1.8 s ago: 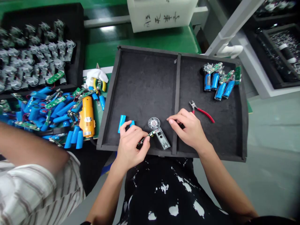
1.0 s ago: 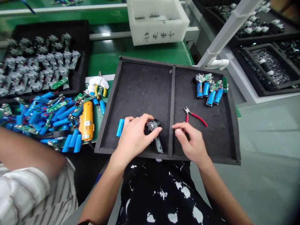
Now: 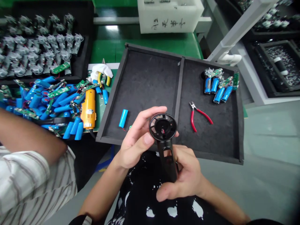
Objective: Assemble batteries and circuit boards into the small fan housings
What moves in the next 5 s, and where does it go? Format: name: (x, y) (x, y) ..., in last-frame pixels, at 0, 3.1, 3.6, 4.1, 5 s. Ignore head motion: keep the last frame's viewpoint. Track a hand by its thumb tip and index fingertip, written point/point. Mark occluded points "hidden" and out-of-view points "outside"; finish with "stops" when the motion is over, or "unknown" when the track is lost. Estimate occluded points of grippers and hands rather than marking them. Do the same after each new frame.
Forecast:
black fan housing: (165, 145) hidden (146, 110) (147, 109) (149, 106)

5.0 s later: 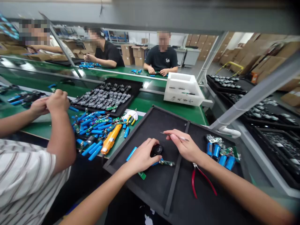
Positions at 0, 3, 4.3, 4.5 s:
black fan housing: (157, 151) (163, 197) stops
metal tweezers: (174, 136) hidden (150, 179) (149, 178)
left hand: (160, 157)/(159, 147) (150, 185)/(157, 177) stops

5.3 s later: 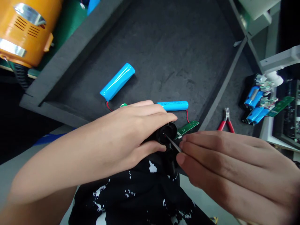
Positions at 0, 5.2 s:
right hand: (194, 185)/(177, 172) (201, 170)/(186, 165)

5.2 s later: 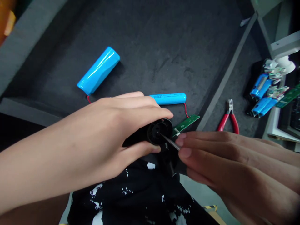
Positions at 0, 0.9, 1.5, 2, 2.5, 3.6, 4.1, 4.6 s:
black fan housing: (164, 142) (161, 141) (163, 145) (165, 145) (165, 149) (166, 145) stops
metal tweezers: (173, 144) (196, 172) (217, 198) (236, 189) (246, 190) (241, 178) (240, 175) (239, 181)
left hand: (160, 146)/(173, 129) (158, 143)/(171, 130) (159, 144)/(176, 130) (160, 145)/(179, 128) (163, 145)/(176, 132) (164, 145)/(179, 122) (162, 145)/(177, 123) (164, 145)/(178, 126)

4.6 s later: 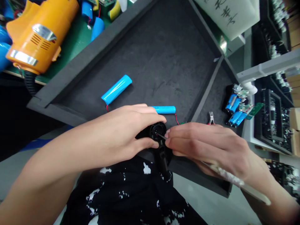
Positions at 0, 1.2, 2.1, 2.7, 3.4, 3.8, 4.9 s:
black fan housing: (160, 142) (160, 144) (258, 75) (222, 55) (220, 66) (216, 67) (215, 67)
blue battery wired to green circuit board: (168, 111) (168, 111) (200, 99) (196, 66) (185, 72) stops
metal tweezers: (209, 166) hidden (184, 43) stops

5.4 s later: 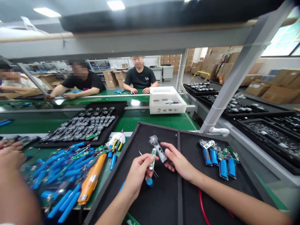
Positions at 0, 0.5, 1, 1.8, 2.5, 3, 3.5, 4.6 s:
black fan housing: (158, 149) (144, 163) (153, 184) (169, 204) (169, 204) (169, 204) (167, 201) (156, 189)
blue battery wired to green circuit board: (152, 161) (160, 164) (161, 175) (163, 182) (162, 183) (163, 185) (165, 182) (169, 184)
left hand: (155, 155)/(159, 159) (161, 163)/(163, 160) (156, 191)/(159, 172) (157, 182)/(159, 176) (154, 184)/(157, 176) (157, 188)/(160, 186) (159, 193)/(160, 172) (148, 192)/(147, 167)
right hand: (166, 149)/(162, 147) (164, 168)/(163, 173) (166, 181)/(174, 187) (160, 180)/(157, 180) (160, 183)/(158, 183) (160, 185)/(163, 187) (167, 182)/(161, 173) (171, 182)/(174, 190)

